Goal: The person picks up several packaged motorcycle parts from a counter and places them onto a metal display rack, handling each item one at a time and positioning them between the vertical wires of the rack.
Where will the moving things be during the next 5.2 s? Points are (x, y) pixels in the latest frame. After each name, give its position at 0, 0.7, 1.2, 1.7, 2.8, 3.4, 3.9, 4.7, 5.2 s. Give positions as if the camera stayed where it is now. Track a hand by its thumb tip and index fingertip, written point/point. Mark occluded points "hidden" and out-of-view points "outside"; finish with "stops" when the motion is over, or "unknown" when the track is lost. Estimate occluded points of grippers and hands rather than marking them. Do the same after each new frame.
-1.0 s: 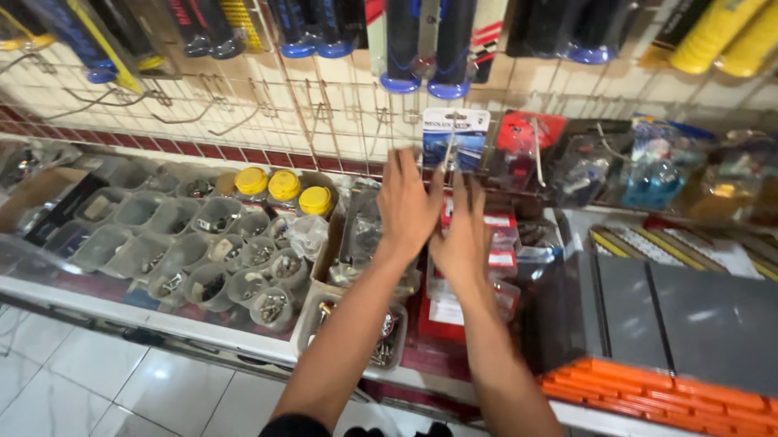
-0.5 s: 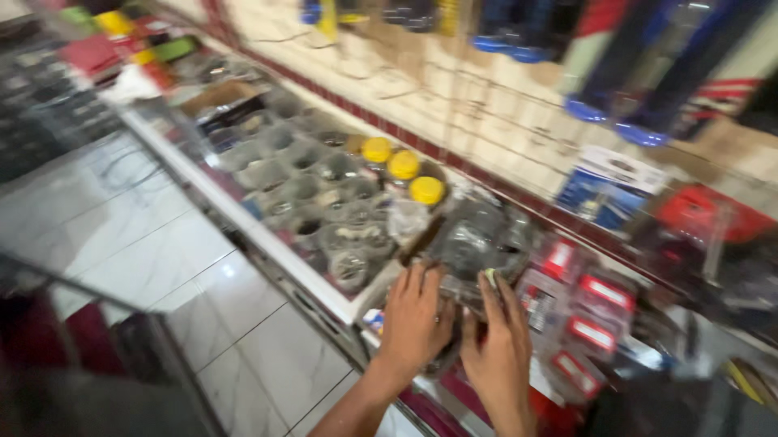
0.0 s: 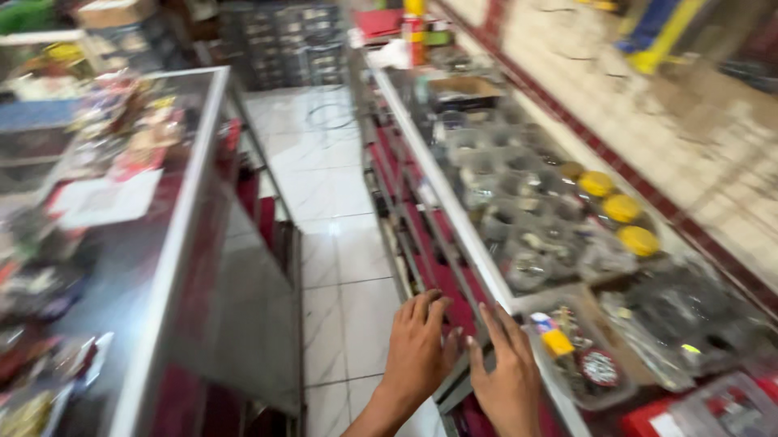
blue and white Neolux LED bulb pack: hidden outside outside outside outside outside outside (522, 318) (659, 301)
left hand: (455, 332)/(447, 300) outside outside outside outside outside outside (510, 324)/(511, 329) (645, 296)/(642, 302)
right hand: (470, 341)/(483, 305) outside/(134, 429) outside outside outside outside outside (546, 312)/(539, 304) (687, 300)/(686, 295)

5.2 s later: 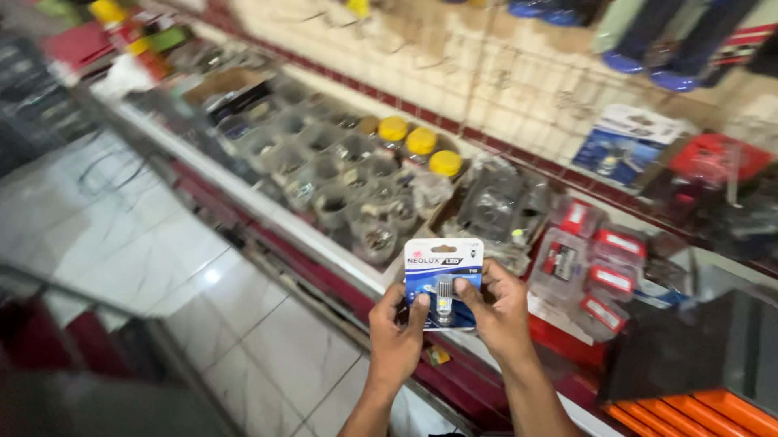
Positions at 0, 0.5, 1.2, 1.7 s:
blue and white Neolux LED bulb pack: (444, 284) (518, 228) (581, 196) (620, 159)
left hand: (427, 294)/(429, 297) (526, 196)/(524, 196) (594, 160)/(596, 148) (614, 137)/(611, 112)
right hand: (457, 279)/(457, 272) (542, 228)/(544, 222) (618, 178)/(616, 179) (648, 153)/(678, 150)

